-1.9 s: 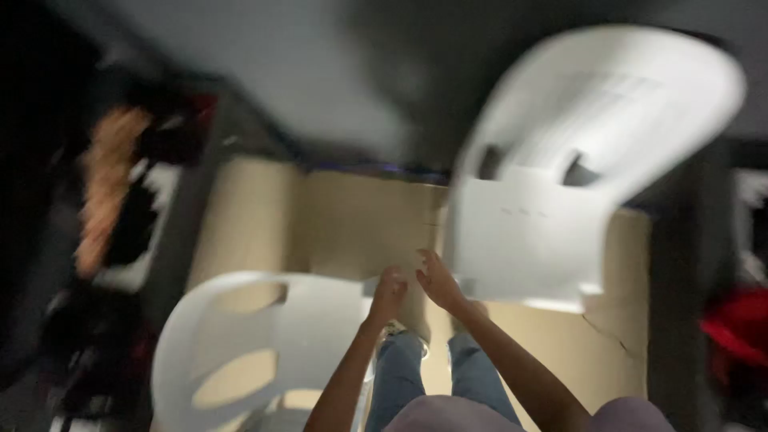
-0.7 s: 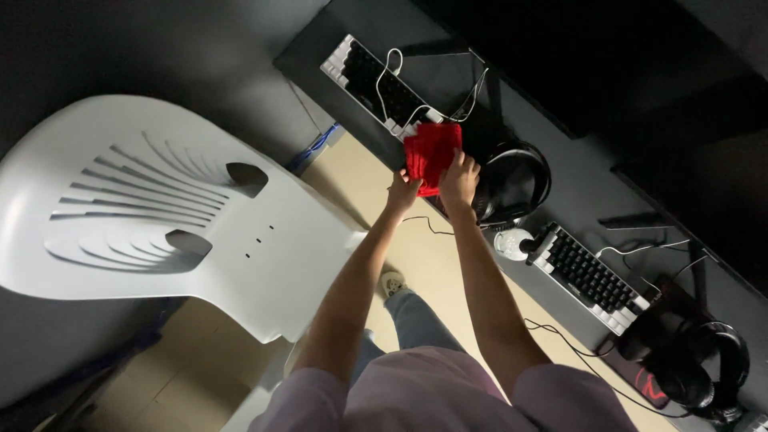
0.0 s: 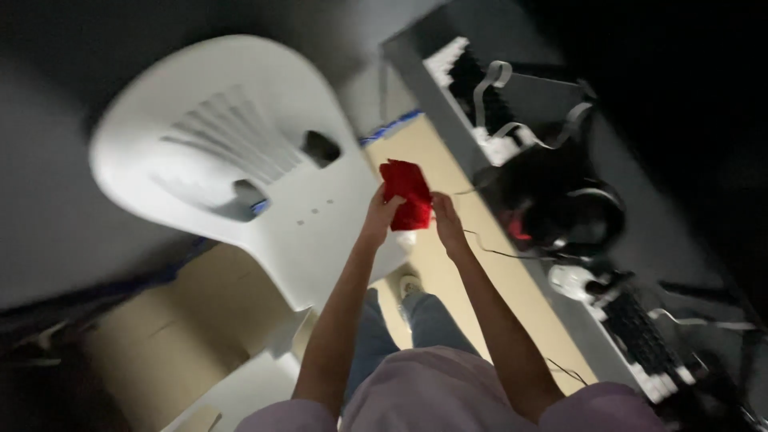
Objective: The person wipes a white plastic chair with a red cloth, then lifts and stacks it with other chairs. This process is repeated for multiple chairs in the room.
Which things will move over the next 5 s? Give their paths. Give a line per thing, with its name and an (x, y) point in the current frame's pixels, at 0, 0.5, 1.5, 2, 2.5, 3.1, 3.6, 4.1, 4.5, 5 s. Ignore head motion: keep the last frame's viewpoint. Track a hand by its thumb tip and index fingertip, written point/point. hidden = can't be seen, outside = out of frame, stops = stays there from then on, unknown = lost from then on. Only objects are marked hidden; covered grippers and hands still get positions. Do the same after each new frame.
red cloth: (407, 194) (272, 131) (89, 143) (55, 174) (219, 240) (313, 183) (324, 204) (258, 278) (314, 204) (293, 290)
left hand: (400, 195)/(400, 181) (247, 179)/(241, 159) (90, 205)/(109, 162) (132, 267)/(137, 234) (214, 272)/(228, 254) (278, 259)/(251, 264) (260, 270)/(252, 261) (256, 285)/(253, 277) (267, 283)/(262, 276) (288, 294)/(264, 284)
right hand: (434, 199)/(435, 190) (328, 115)/(307, 99) (151, 179)/(141, 124) (140, 200)/(115, 157) (239, 263)/(257, 227) (316, 201)/(326, 172) (347, 215)/(332, 202) (285, 307)/(266, 280) (326, 216)/(323, 196) (315, 312)/(300, 292)

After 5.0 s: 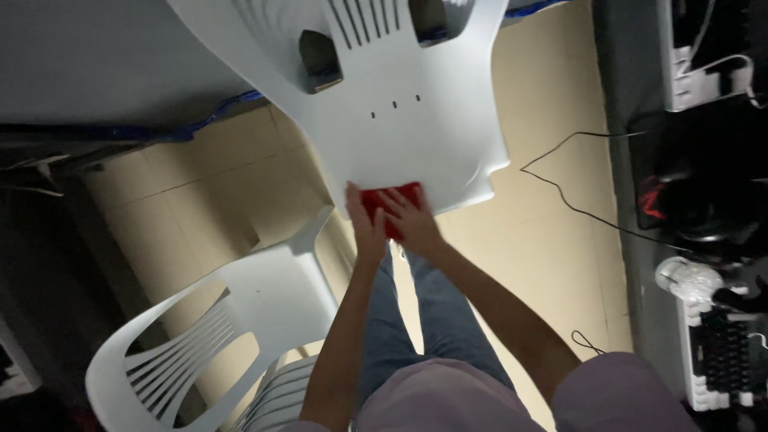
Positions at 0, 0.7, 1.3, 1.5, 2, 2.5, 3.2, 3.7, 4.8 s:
red cloth: (391, 209) (460, 152) (455, 80) (455, 76) (406, 85) (359, 6) (412, 53) outside (488, 94)
left hand: (376, 208)/(349, 187) (466, 209)/(431, 167) (469, 200)/(434, 156) (463, 186)/(428, 148) (373, 81)/(340, 66) (332, 32)/outside (353, 3)/outside outside (487, 121)/(494, 70)
right hand: (390, 232)/(379, 207) (452, 175)/(451, 144) (452, 107)/(437, 68) (443, 102)/(434, 63) (409, 92)/(384, 77) outside (408, 33)/(383, 26) outside (485, 112)/(483, 73)

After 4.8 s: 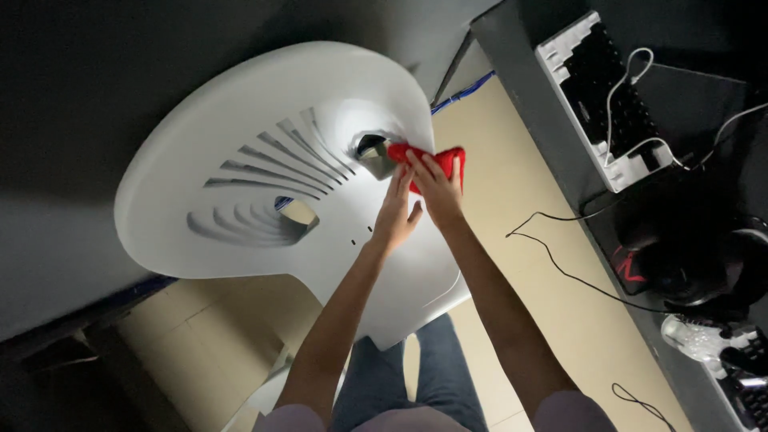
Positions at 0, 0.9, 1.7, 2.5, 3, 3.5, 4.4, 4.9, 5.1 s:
red cloth: (432, 167) (578, 171) (609, 186) stops
white plastic chair: (344, 202) (344, 202) (344, 202) (345, 193) (340, 202) (342, 204) (305, 197) (218, 244) (183, 292)
left hand: (421, 205)/(410, 166) (583, 177)/(580, 175) (462, 231)/(461, 221) (341, 285)/(322, 289) (342, 288)/(323, 297) (345, 287)/(321, 295) (294, 293)/(289, 297) (208, 379)/(235, 374) outside
right hand: (423, 192)/(408, 164) (603, 198)/(633, 161) (485, 223)/(490, 197) (424, 216)/(438, 207) (416, 219)/(440, 207) (417, 219)/(440, 206) (410, 206)/(421, 219) (358, 244)/(379, 248) (338, 272)/(356, 258)

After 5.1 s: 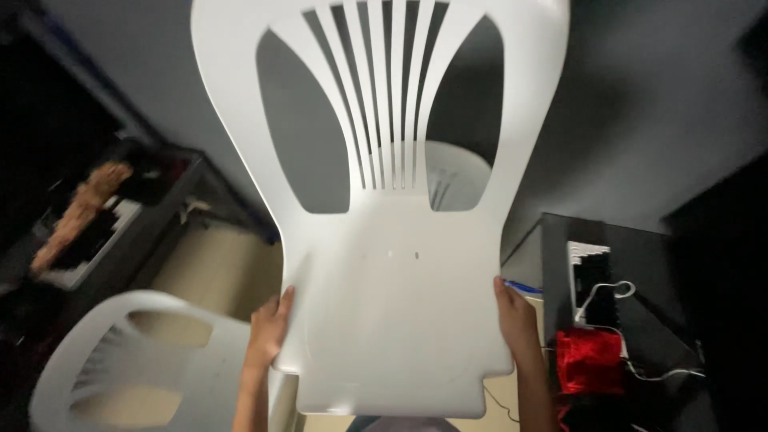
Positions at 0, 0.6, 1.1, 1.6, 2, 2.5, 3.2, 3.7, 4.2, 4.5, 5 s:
white plastic chair: (390, 204) (264, 273) (219, 299) (219, 291) (225, 277) (198, 279) (160, 329) (146, 349) (274, 347) stops
left hand: (290, 289)/(287, 304) (179, 404)/(185, 419) (177, 426)/outside (192, 408)/(192, 418) (186, 393)/(186, 405) (153, 406)/(154, 418) outside outside (228, 418)/(217, 412) (299, 338)/(296, 325) (486, 325)/(488, 311)
right hand: (498, 281)/(499, 289) (384, 304)/(392, 322) (326, 305)/(328, 308) (318, 292)/(320, 300) (323, 291)/(324, 296) (305, 293)/(306, 302) (258, 324)/(260, 329) (239, 332)/(256, 344) (252, 384)/(256, 374) (311, 337)/(317, 321) (504, 333)/(513, 319)

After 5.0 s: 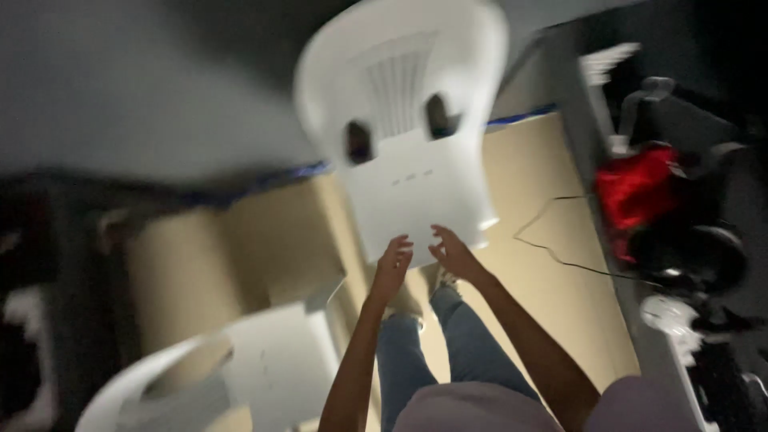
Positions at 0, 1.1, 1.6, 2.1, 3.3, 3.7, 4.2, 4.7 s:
red cloth: (637, 186) (683, 134) (549, 157) (433, 132) (437, 118) (384, 187) (421, 148) (446, 222)
left hand: (410, 251)/(407, 235) (616, 175)/(608, 176) (517, 168)/(510, 171) (415, 169)/(391, 155) (374, 186)/(360, 180) (361, 200)/(361, 194) (386, 220)/(371, 217) (436, 224)/(412, 206)
right hand: (429, 243)/(433, 223) (670, 161)/(693, 156) (556, 179)/(574, 147) (446, 157)/(452, 125) (417, 140)/(433, 109) (382, 220)/(375, 190) (409, 170)/(414, 144) (440, 258)/(432, 232)

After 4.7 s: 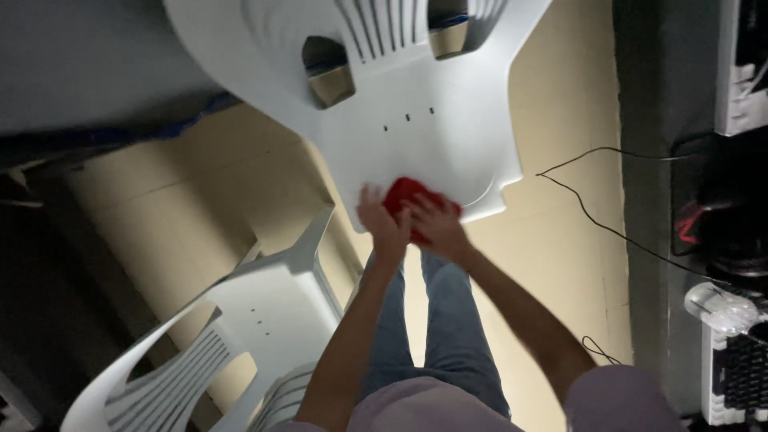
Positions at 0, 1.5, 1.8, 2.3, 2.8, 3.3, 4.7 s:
red cloth: (420, 209) (426, 79) (339, 123) (245, 18) outside outside (476, 66)
left hand: (408, 209)/(378, 187) (397, 171)/(364, 143) (318, 142)/(275, 126) (191, 81)/(113, 46) (202, 43)/(133, 23) outside (511, 11)/outside
right hand: (412, 244)/(403, 213) (406, 106)/(406, 67) (330, 150)/(326, 119) (250, 84)/(220, 40) (214, 44)/outside outside (467, 81)/(457, 60)

